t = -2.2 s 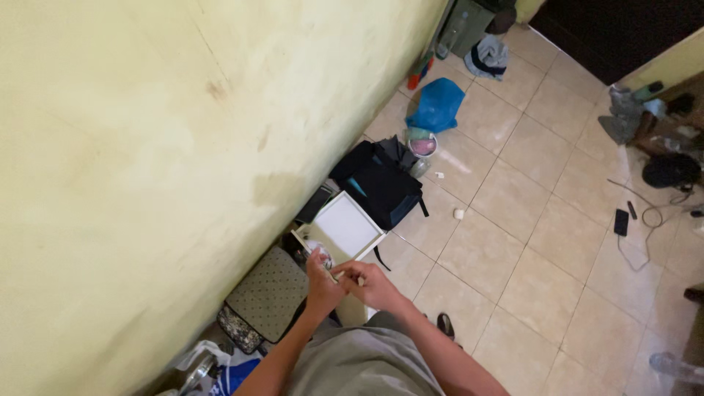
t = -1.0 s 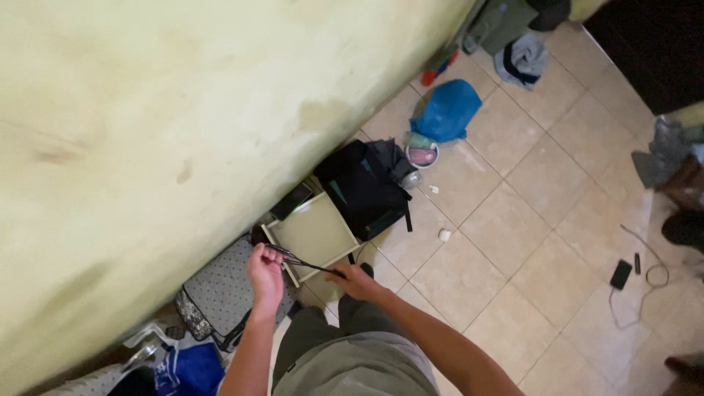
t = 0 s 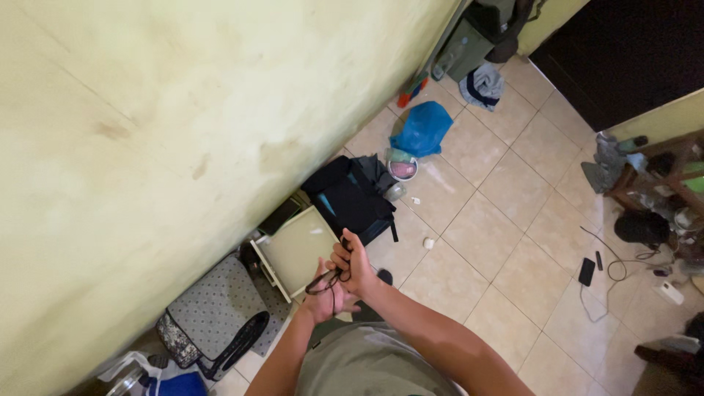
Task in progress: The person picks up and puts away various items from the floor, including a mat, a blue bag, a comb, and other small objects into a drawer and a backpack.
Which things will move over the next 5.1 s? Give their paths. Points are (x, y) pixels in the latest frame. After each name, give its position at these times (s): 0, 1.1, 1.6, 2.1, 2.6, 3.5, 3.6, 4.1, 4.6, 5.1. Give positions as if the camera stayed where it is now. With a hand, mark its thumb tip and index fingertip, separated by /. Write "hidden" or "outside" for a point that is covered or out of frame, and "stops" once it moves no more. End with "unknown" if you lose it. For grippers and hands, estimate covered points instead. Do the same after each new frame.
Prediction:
black wired earphones: (328, 279) (371, 234) (300, 226) (283, 222) stops
black backpack with teal patches: (350, 198) (350, 198) (350, 198) (338, 195) (336, 197) (335, 179) stops
stack of clear patterned cups: (395, 191) (395, 191) (395, 191) (395, 191) (395, 191) (398, 170) (398, 170) (401, 168) (361, 156) (286, 223)
left hand: (314, 260)/(353, 265) (359, 240)/(360, 236) (301, 225)/(300, 229) (309, 187)/(299, 199) (306, 186)/(305, 193) (405, 173)/(392, 155) (404, 171)/(392, 157) (402, 165)/(396, 163) (358, 158)/(356, 154) (275, 235)/(278, 231)
right hand: (346, 230)/(350, 249) (405, 225)/(401, 214) (332, 197)/(329, 195) (336, 160)/(348, 152) (339, 163)/(349, 161) (393, 192)/(405, 179) (391, 191)/(400, 179) (390, 183)/(393, 175) (356, 179)/(355, 165) (305, 230)/(296, 217)

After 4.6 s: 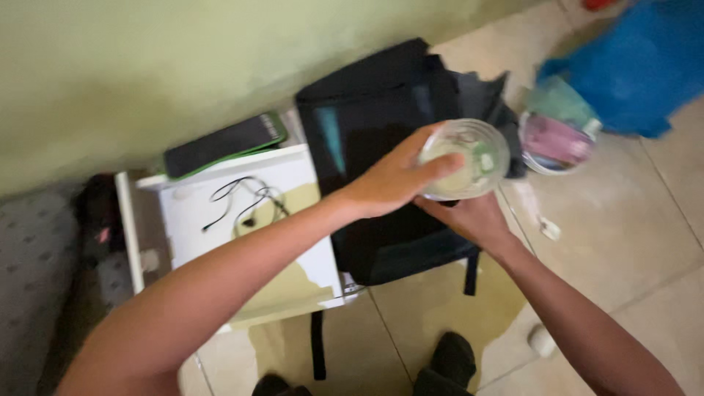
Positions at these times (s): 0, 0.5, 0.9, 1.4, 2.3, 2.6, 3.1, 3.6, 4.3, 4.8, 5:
stack of clear patterned cups: (464, 161) (209, 251) (241, 272) (241, 286) (209, 300) stops
pink plastic cup: (557, 141) (557, 141) (557, 141) (557, 141) (539, 150) (500, 153) (264, 207) (250, 268) (236, 259) stops
green plastic cup: (562, 103) (562, 103) (562, 103) (562, 103) (562, 103) (562, 103) (562, 103) (562, 103) (527, 108) (522, 108) (521, 99)
left hand: (450, 162)/(450, 131) (194, 258)/(214, 240) (237, 286)/(230, 267) (196, 294)/(213, 264) (479, 206)/(486, 201) (469, 202)/(465, 158) (256, 236)/(254, 230) (235, 283)/(239, 275) (471, 215)/(475, 193) (467, 184)/(467, 173) (470, 178)/(463, 151)
right hand: (420, 203)/(433, 162) (254, 276)/(253, 230) (271, 281)/(266, 248) (282, 306)/(278, 268) (524, 156)/(576, 146) (494, 169)/(537, 147) (279, 243)/(281, 204) (261, 295)/(258, 261) (511, 137)/(551, 100) (533, 144)/(566, 99) (520, 138)/(566, 99)

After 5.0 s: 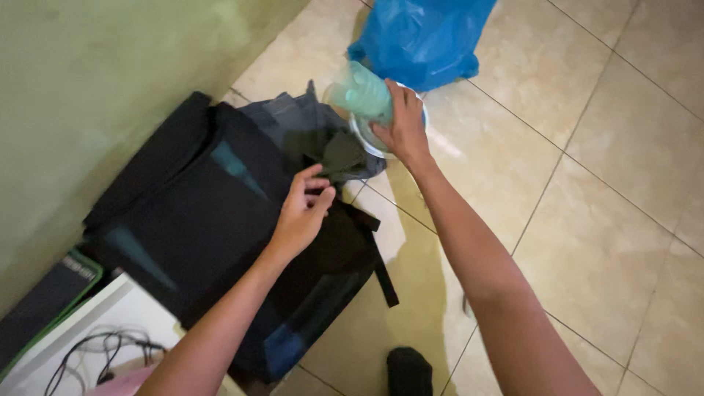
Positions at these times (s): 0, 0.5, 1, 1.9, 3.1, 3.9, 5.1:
pink plastic cup: (123, 384) (123, 384) (123, 384) (123, 384) (123, 384) (123, 384) (95, 390)
green plastic cup: (361, 92) (184, 305) outside stops
stacked bowls with blue floral rim: (380, 134) (380, 134) (380, 134) (380, 134) (429, 148) (113, 322) (143, 333)
left hand: (332, 191)/(319, 167) (165, 365)/(132, 350) outside (283, 384)/(279, 371) (377, 210)/(362, 177) (47, 359)/(56, 334) outside/(97, 370)
right hand: (371, 129)/(386, 81) (212, 342)/(184, 283) outside (262, 266)/(258, 261) (443, 173)/(444, 167) (166, 307)/(170, 293) (178, 330)/(186, 313)

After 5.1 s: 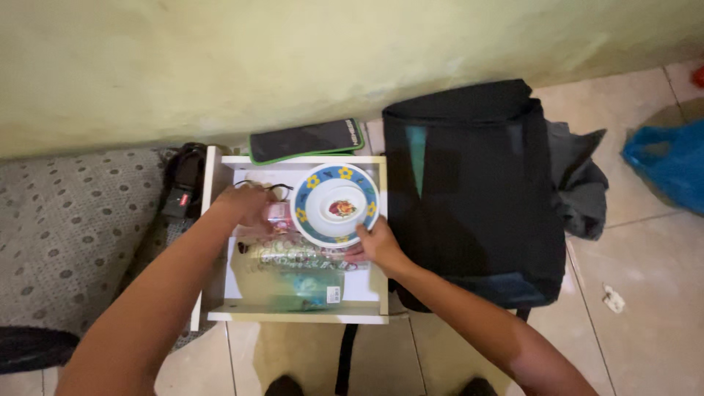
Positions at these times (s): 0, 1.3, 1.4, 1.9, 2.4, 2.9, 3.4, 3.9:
pink plastic cup: (277, 217) (306, 224) stops
small white rounded container: hidden outside outside (538, 308) (391, 254) (404, 275) (416, 295) hidden
crumpled white paper scrap: (613, 298) (613, 298) (613, 298) (613, 298) (613, 298) (613, 298) (547, 315) outside
left hand: (267, 237)/(271, 203) (562, 368)/(566, 358) (560, 365)/(563, 354) (512, 315)/(506, 287) (361, 267)/(374, 248) (388, 291)/(388, 285) (529, 348)/(532, 316) outside
right hand: (356, 224)/(361, 215) outside/(602, 392) outside/(591, 383) (500, 330)/(521, 279) (448, 288)/(453, 265) (587, 271)/(600, 259) (560, 315)/(563, 306) outside

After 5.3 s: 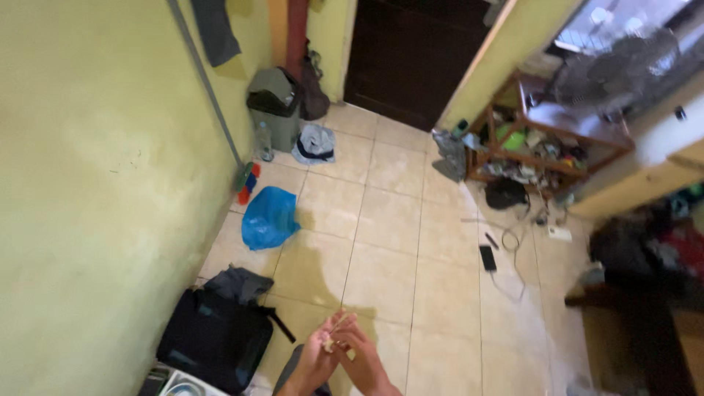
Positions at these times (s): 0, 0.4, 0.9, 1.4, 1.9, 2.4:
crumpled white paper scrap: (331, 342) (312, 265) (297, 173) (298, 184) (283, 147) hidden
left hand: (325, 320)/(342, 310) (298, 233)/(316, 231) (272, 154)/(281, 157) (274, 191)/(280, 193) (277, 172)/(282, 176) (285, 183)/(288, 185)
right hand: (335, 348)/(333, 335) (306, 252)/(303, 244) (295, 154)/(296, 152) (296, 166)/(298, 166) (282, 137)/(286, 137) (309, 168)/(311, 176)

